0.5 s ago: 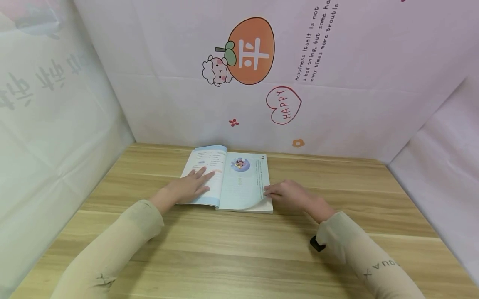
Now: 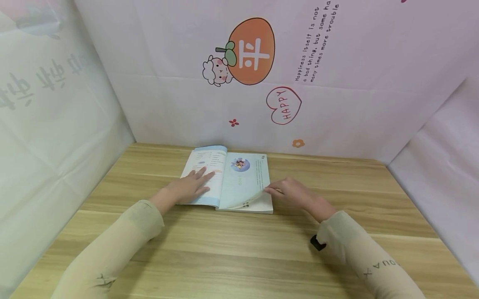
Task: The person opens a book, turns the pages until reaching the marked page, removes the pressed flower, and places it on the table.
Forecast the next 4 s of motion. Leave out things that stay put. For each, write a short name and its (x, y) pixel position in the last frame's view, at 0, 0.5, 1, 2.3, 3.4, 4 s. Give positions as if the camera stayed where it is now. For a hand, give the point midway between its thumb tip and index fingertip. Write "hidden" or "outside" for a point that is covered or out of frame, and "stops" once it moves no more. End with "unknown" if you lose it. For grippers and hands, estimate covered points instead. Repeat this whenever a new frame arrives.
right hand: (269, 192) (270, 191) (270, 192) (274, 198) (264, 184) (255, 184)

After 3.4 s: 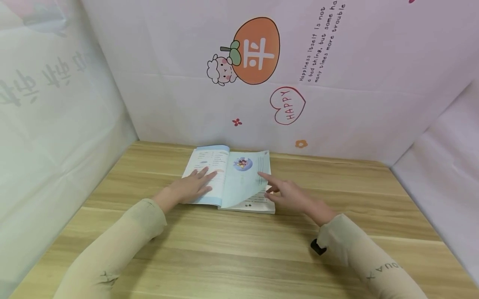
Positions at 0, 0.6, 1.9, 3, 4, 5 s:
right hand: (266, 184) (258, 184) (235, 196) (233, 203) (262, 204) (273, 207)

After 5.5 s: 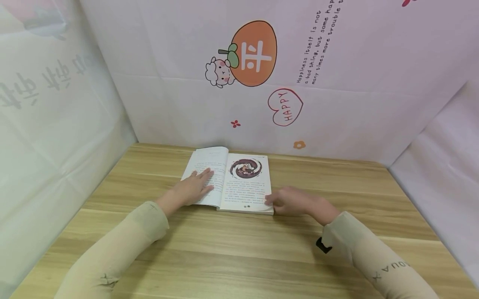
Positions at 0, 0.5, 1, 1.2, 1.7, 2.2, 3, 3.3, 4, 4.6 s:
right hand: (275, 206) (275, 202) (272, 196) (271, 191) (261, 180) (252, 174) (238, 192) (235, 191) (227, 201) (224, 206)

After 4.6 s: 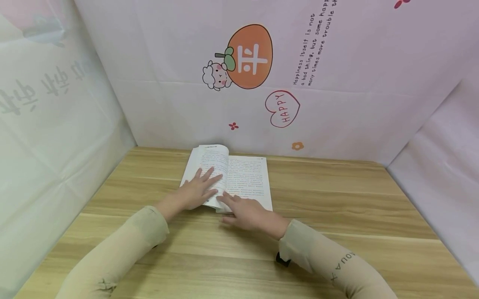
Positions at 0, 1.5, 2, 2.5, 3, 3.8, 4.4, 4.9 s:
right hand: (223, 208) (244, 215) (262, 215) (268, 213) (270, 211) (270, 202) (271, 195) (266, 192)

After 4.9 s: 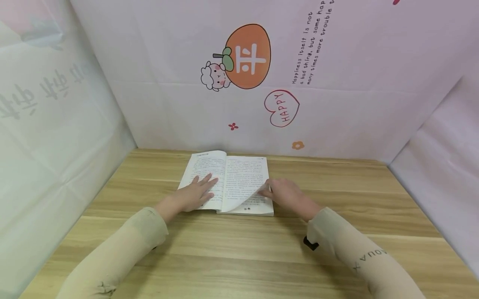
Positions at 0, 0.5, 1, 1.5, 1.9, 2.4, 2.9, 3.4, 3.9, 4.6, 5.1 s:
right hand: (266, 192) (256, 180) (246, 193) (241, 196) (234, 195) (225, 196) (223, 201) (220, 206) (218, 212) (240, 210) (259, 211)

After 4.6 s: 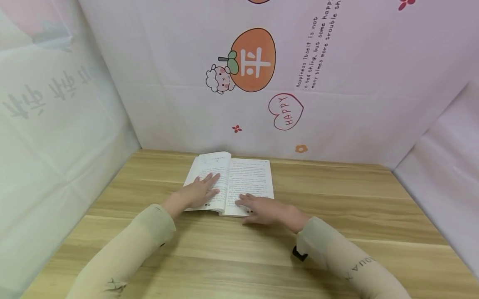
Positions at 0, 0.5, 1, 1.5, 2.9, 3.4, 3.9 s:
right hand: (243, 212) (261, 214) (265, 212) (269, 209) (270, 200) (265, 188) (270, 176)

